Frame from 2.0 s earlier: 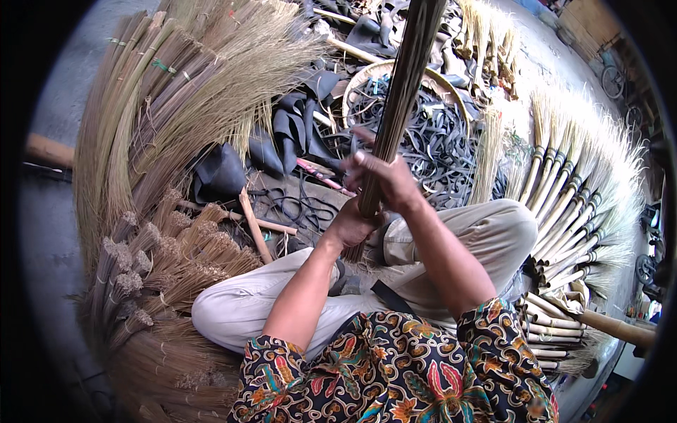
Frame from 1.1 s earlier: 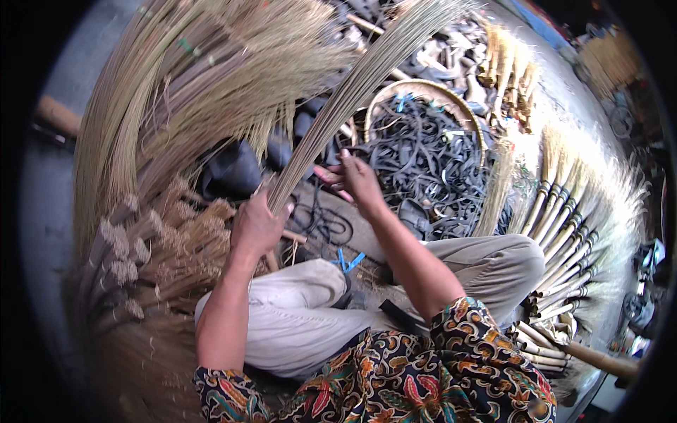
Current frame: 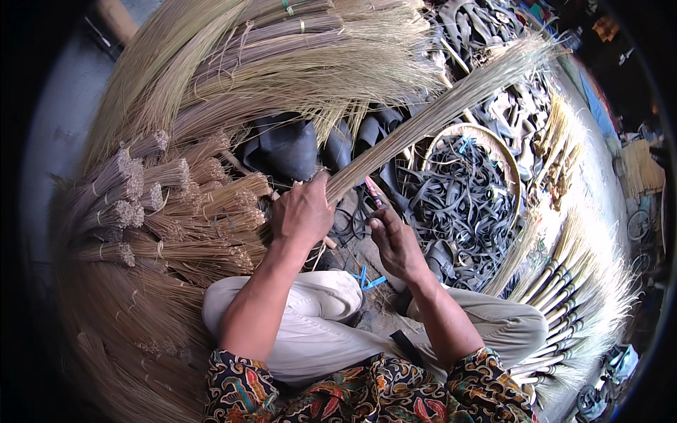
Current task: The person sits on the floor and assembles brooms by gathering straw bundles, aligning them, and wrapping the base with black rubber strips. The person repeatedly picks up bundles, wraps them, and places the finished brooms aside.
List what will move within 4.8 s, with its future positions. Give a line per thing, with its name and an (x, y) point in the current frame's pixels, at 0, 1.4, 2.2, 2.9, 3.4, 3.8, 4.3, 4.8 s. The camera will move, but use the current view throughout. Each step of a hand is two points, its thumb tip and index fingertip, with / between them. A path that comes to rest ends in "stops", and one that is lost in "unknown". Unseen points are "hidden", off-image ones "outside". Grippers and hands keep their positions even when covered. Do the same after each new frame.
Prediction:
straw bundle: (407, 135) (470, 163) (436, 140) (465, 181) (442, 167) (470, 185) (463, 182) (438, 154)
black rubber strip: (360, 220) (371, 222) (362, 238) (364, 216) (362, 219) (383, 239) (386, 237) (377, 234)
left hand: (332, 198)/(324, 184) (368, 234)/(359, 227) (350, 223)/(346, 199) (370, 239)/(361, 233) (349, 218)/(347, 200) (382, 258)/(382, 245) (384, 260)/(378, 241) (378, 219)/(353, 215)
right hand: (371, 222)/(371, 221) (385, 222)/(394, 217) (379, 273)/(382, 273) (385, 224)/(388, 218) (370, 237)/(369, 244) (395, 249)/(382, 235) (402, 242)/(385, 233) (408, 270)/(406, 281)

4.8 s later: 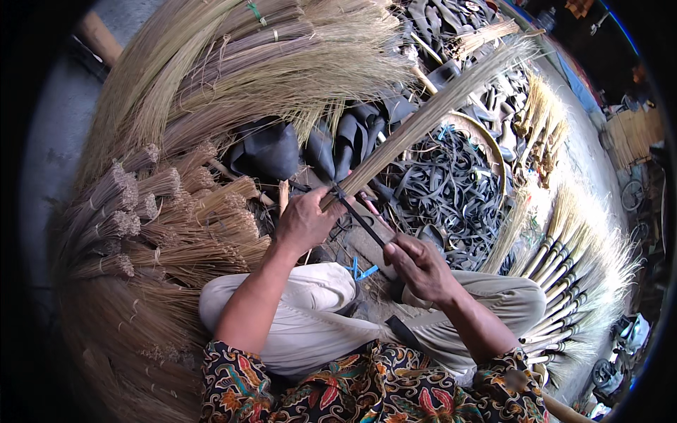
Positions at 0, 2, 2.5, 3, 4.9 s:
straw bundle: (407, 135) (372, 90) (368, 77) (318, 87) (508, 294)
black rubber strip: (358, 217) (339, 179) (362, 188) (367, 231) hidden
left hand: (357, 202)/(335, 203) (354, 181)/(351, 182) (374, 188)/(360, 161) (380, 127)/(379, 137) (292, 177)/(285, 187)
right hand: (389, 246)/(390, 259) (355, 192)/(367, 180) (352, 224)/(360, 192) (353, 263)/(360, 256) (487, 283)/(485, 294)

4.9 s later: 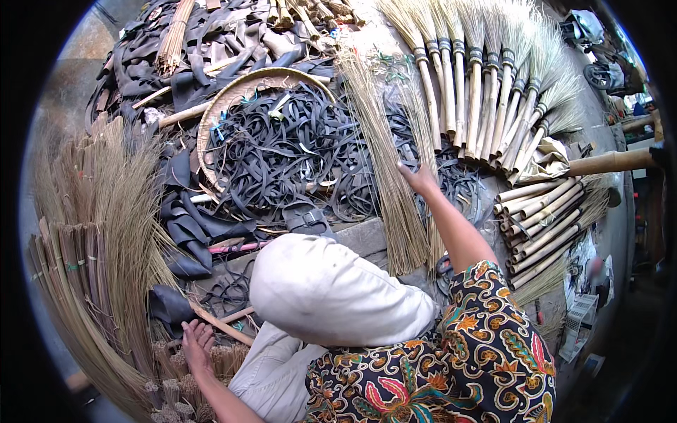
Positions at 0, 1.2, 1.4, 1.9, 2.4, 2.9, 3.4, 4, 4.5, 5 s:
straw bundle: (423, 153) (430, 229) (430, 229) (430, 229) hidden hidden hidden hidden hidden hidden
straw bundle: (383, 169) (369, 21) (235, 11) outside (163, 144) (172, 228) (174, 225) (180, 212) (191, 173) (185, 173)
left hand: (182, 322)/(196, 320) (227, 240)/(217, 205) (266, 201)/(220, 152) (337, 177)/(292, 136) (262, 238)/(244, 231) (248, 256)/(234, 250) (258, 253)/(240, 246) (270, 252)/(262, 248) (270, 260)/(263, 260) (261, 277)/(255, 270)
right hand: (393, 169)/(411, 170) (335, 53)/(335, 51) (168, 83)/(173, 75) outside (90, 249)/(109, 234) (180, 295)/(174, 285) (193, 295)/(186, 283) (208, 280)/(211, 277) (193, 260)/(197, 256) (190, 253)/(194, 251)

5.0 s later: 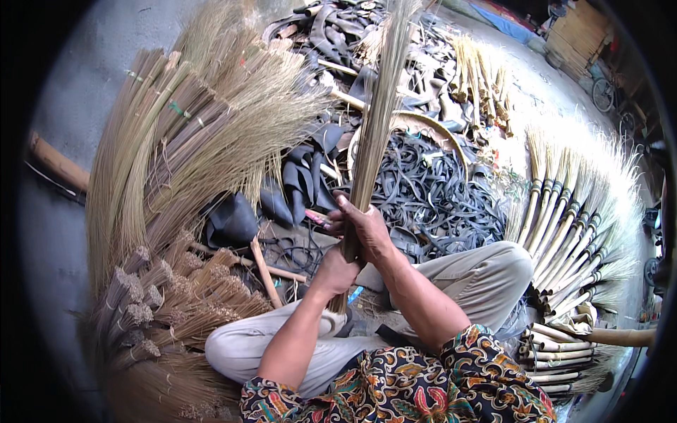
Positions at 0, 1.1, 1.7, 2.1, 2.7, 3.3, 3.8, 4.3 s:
straw bundle: (372, 143) (267, 169) (276, 169) (273, 174) (313, 171) (297, 159) (298, 164) (317, 166)
black rubber strip: hidden (314, 251) (244, 226) (253, 240) (280, 247) (264, 241) (287, 246) (276, 241)
left hand: (367, 257)/(362, 250) (251, 236)/(241, 235) (242, 241)/(228, 222) (250, 242)/(242, 235) (287, 258)/(280, 255) (269, 242)/(260, 239) (281, 256)/(278, 243) (287, 251)/(280, 252)
right hand: (342, 195)/(335, 197) (314, 265)/(320, 260) (251, 232)/(253, 244) (266, 248)/(267, 262) (297, 241)/(302, 233) (257, 238)/(260, 246) (315, 251)/(313, 253) (282, 237)/(292, 231)

